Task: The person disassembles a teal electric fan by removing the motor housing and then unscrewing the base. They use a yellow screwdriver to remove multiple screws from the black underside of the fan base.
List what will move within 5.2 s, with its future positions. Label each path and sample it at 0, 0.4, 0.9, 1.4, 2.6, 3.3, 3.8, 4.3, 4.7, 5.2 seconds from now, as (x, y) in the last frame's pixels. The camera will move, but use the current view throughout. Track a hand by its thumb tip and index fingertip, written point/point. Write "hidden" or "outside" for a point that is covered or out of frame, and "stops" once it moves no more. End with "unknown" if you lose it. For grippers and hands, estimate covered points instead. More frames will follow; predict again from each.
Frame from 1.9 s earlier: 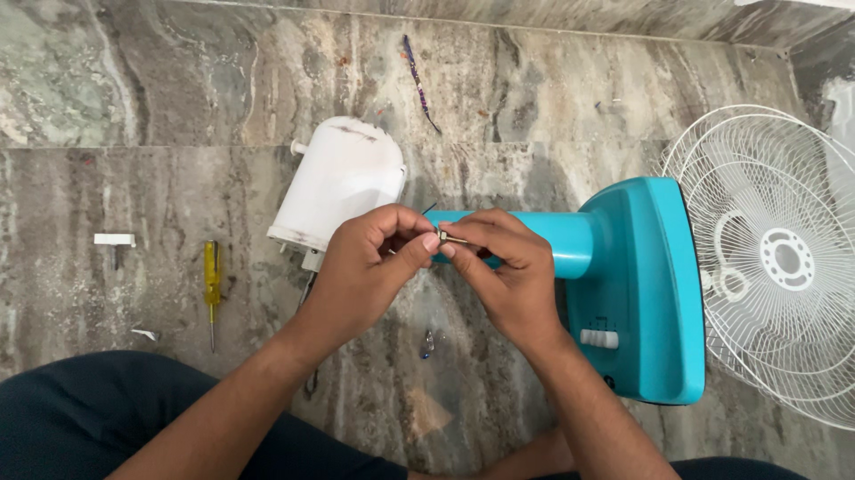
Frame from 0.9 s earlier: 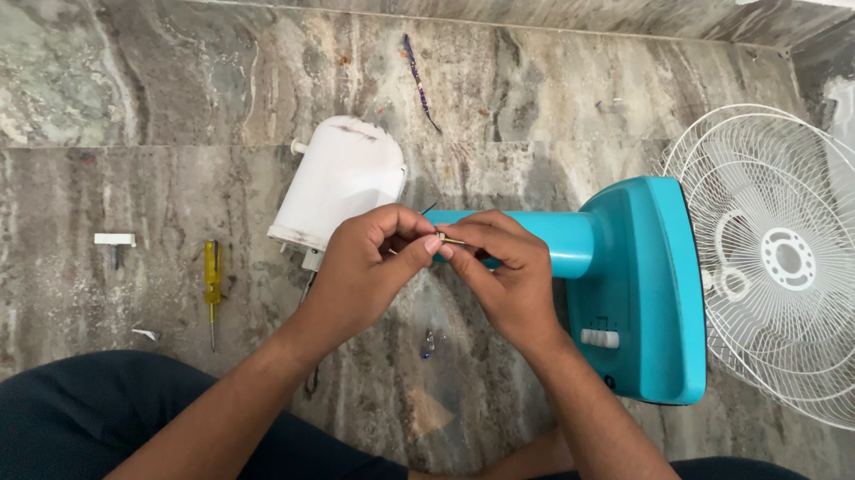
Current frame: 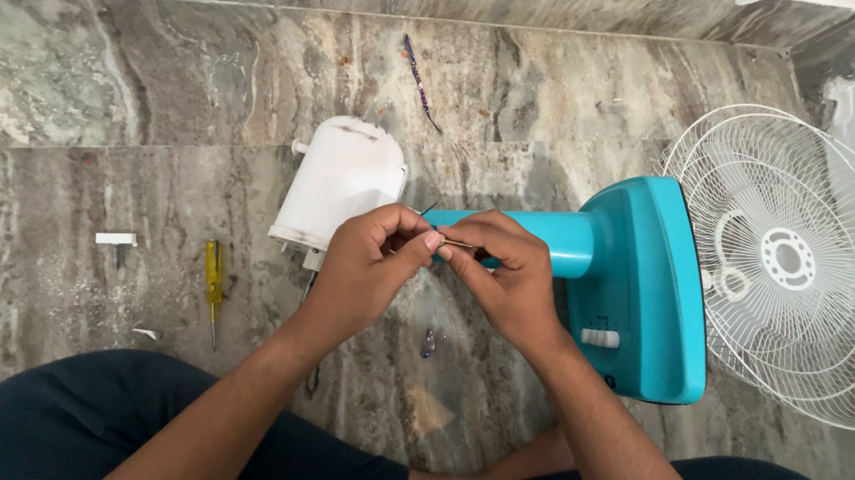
metal bolt with nut: (454, 243) (454, 242) (452, 240) (454, 244) (453, 245) (443, 230) (440, 234) (441, 292) (443, 338) (443, 338)
left hand: (435, 239)/(436, 245) (434, 241)/(437, 240) (427, 240)/(436, 240) (429, 241)/(435, 246) (430, 245)/(435, 243) (433, 239)/(434, 229) (432, 245)/(426, 229) (428, 241)/(425, 248) (416, 225)/(420, 221) (421, 307)/(427, 294)
right hand: (443, 252)/(441, 232) (445, 250)/(446, 233) (444, 250)/(444, 234) (443, 253)/(443, 235) (443, 254)/(442, 236) (469, 234)/(457, 248) (462, 238)/(451, 250) (458, 242)/(451, 244) (451, 242)/(443, 240) (467, 337)/(475, 337)

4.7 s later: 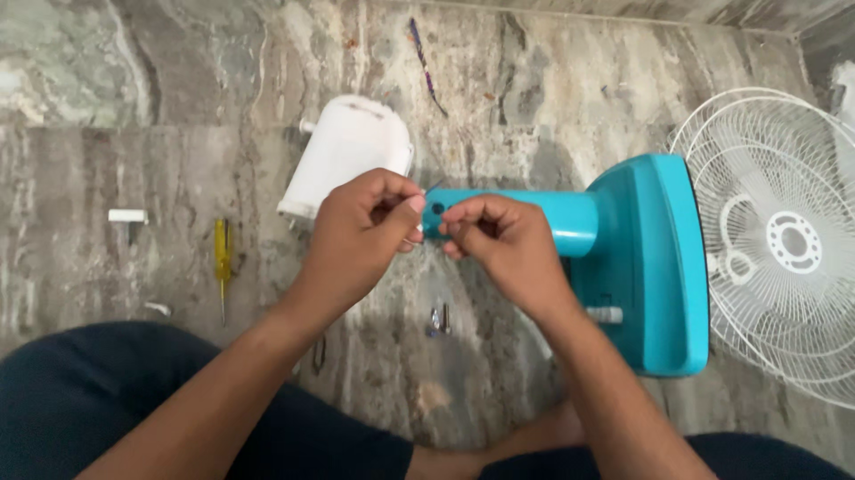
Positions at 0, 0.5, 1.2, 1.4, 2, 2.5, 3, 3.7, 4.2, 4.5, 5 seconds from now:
metal bolt with nut: (445, 317) (445, 317) (400, 271) (272, 240) (130, 261) (118, 244) stops
left hand: (420, 202)/(423, 198) (425, 284)/(430, 271) (398, 267)/(403, 261) (266, 244)/(269, 242) (124, 271)/(123, 259) (121, 270)/(103, 247) (233, 192)/(220, 168) (419, 244)/(412, 226) (430, 255)/(417, 210) (440, 266)/(426, 226) (421, 251)/(406, 213)
right hand: (454, 221)/(446, 219) (470, 316)/(478, 315) (399, 275)/(408, 275) (287, 247)/(293, 235) (152, 244)/(153, 233) (163, 239)/(163, 226) (304, 175)/(309, 158) (485, 244)/(486, 214) (464, 254)/(458, 191) (468, 248)/(460, 185) (474, 244)/(468, 187)

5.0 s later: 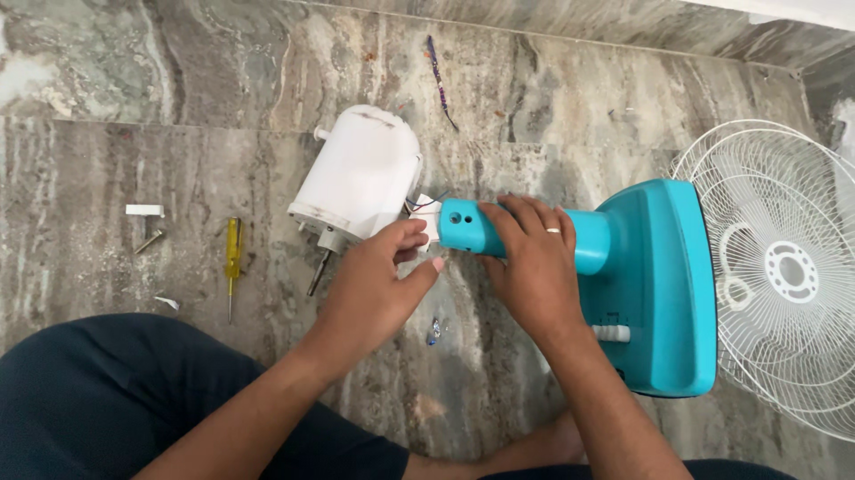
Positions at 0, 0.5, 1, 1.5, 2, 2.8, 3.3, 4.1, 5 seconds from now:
teal fan base with stand: (641, 279) (644, 283) (648, 285) (649, 287) (644, 282) (610, 284) (524, 280) (531, 280) (527, 239)
left hand: (438, 264)/(424, 227) (426, 249)/(407, 205) (437, 262)/(417, 213) (446, 274)/(428, 224) (449, 278)/(436, 230) (491, 315)/(481, 264) (543, 233)/(566, 141) (605, 213)/(621, 138) (628, 163)/(606, 98)
right hand: (487, 260)/(485, 205) (493, 262)/(491, 206) (499, 262)/(496, 208) (499, 261)/(498, 207) (499, 258)/(496, 209) (528, 236)/(583, 172) (571, 235)/(599, 169) (578, 229)/(605, 163) (571, 199)/(624, 140)

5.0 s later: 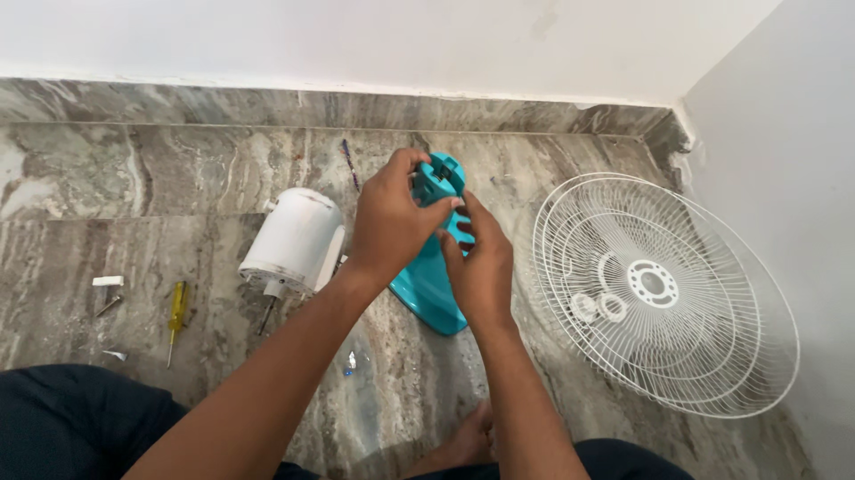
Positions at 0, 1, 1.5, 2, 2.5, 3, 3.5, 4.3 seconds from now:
teal fan base with stand: (430, 273) (440, 266) (449, 263) (449, 263) (449, 263) (449, 263) (449, 263) (461, 281)
white fan motor housing: (294, 240) (294, 240) (301, 243) (250, 214) (137, 174) (77, 152) stops
left hand: (456, 199)/(428, 160) (438, 230)/(424, 164) (296, 281)/(263, 233) (241, 249)/(224, 218) (129, 204)/(109, 187) (67, 178)/(22, 168) (182, 140)/(125, 93) (471, 210)/(498, 168)
right hand: (441, 233)/(465, 187) (447, 234)/(473, 195) (336, 296)/(345, 235) (238, 272)/(248, 199) (141, 226)/(136, 159) (90, 206)/(72, 135) (209, 145)/(199, 84) (517, 260)/(527, 232)

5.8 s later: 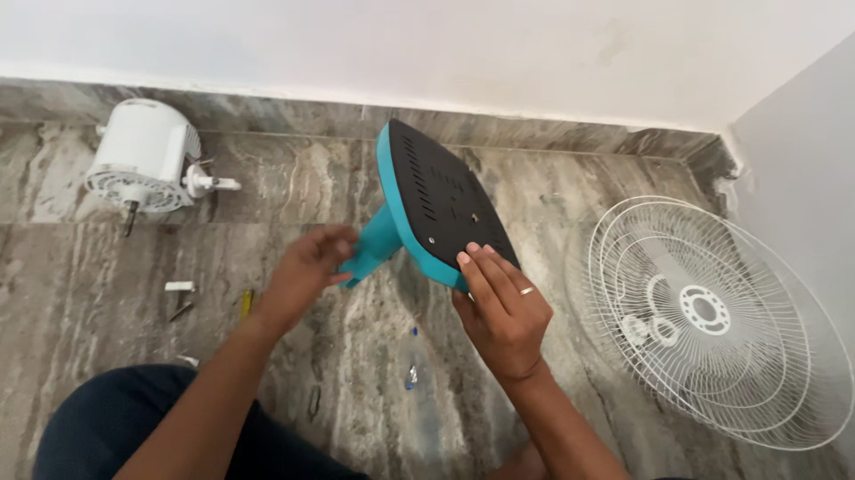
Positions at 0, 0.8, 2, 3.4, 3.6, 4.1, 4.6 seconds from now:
teal fan base with stand: (434, 207) (379, 238) (390, 251) (405, 249) (405, 249) (401, 257) (404, 258)
yellow screwdriver: (247, 305) (247, 305) (247, 305) (277, 317) (352, 284) (419, 236) (440, 230)
left hand: (349, 241)/(357, 227) (330, 283)/(321, 237) (359, 295)/(337, 238) (240, 278)/(230, 255) (268, 274)/(261, 251) (362, 231)/(353, 181) (360, 219)/(353, 183)
right hand: (461, 280)/(461, 255) (410, 327)/(392, 313) (417, 290)/(416, 276) (278, 328)/(287, 253) (350, 296)/(363, 224) (418, 243)/(447, 223) (442, 238)/(460, 229)

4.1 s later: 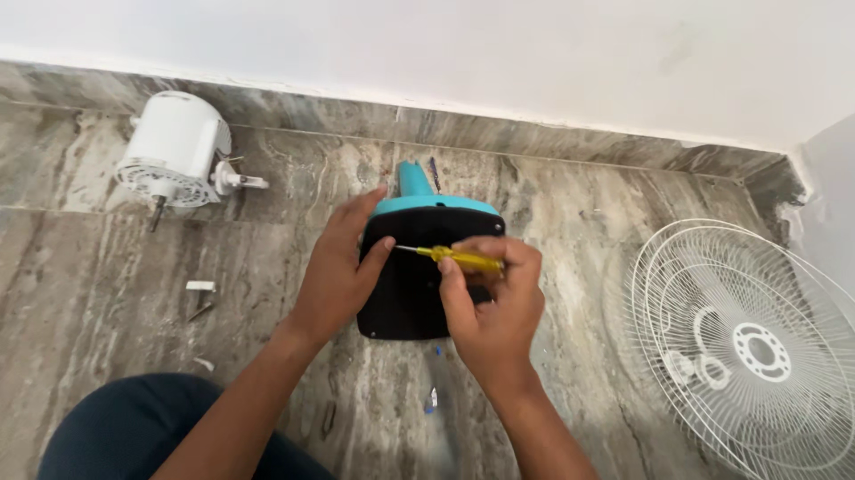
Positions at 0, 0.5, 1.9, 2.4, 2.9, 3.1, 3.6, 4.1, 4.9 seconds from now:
teal fan base with stand: (427, 267) (432, 269) (430, 263) (455, 311) (548, 381) (552, 382) (541, 368) (548, 385) (549, 391)
yellow screwdriver: (454, 257) (471, 243) (529, 242) (597, 252) (612, 289) (596, 291) (564, 255) (539, 266) (531, 283)
left hand: (389, 241)/(382, 186) (388, 229)/(382, 188) (400, 235)/(391, 193) (397, 307)/(379, 259) (473, 394)/(453, 319) (469, 370)/(458, 303) (453, 317)/(460, 260) (462, 327)/(462, 266) (464, 330)/(463, 270)
right hand: (451, 262)/(486, 242) (478, 256)/(498, 248) (517, 245)/(523, 241) (553, 236)/(589, 201) (567, 255)/(589, 232) (556, 260)/(573, 239) (539, 237)/(568, 214) (515, 253)/(555, 235) (498, 272)/(543, 250)

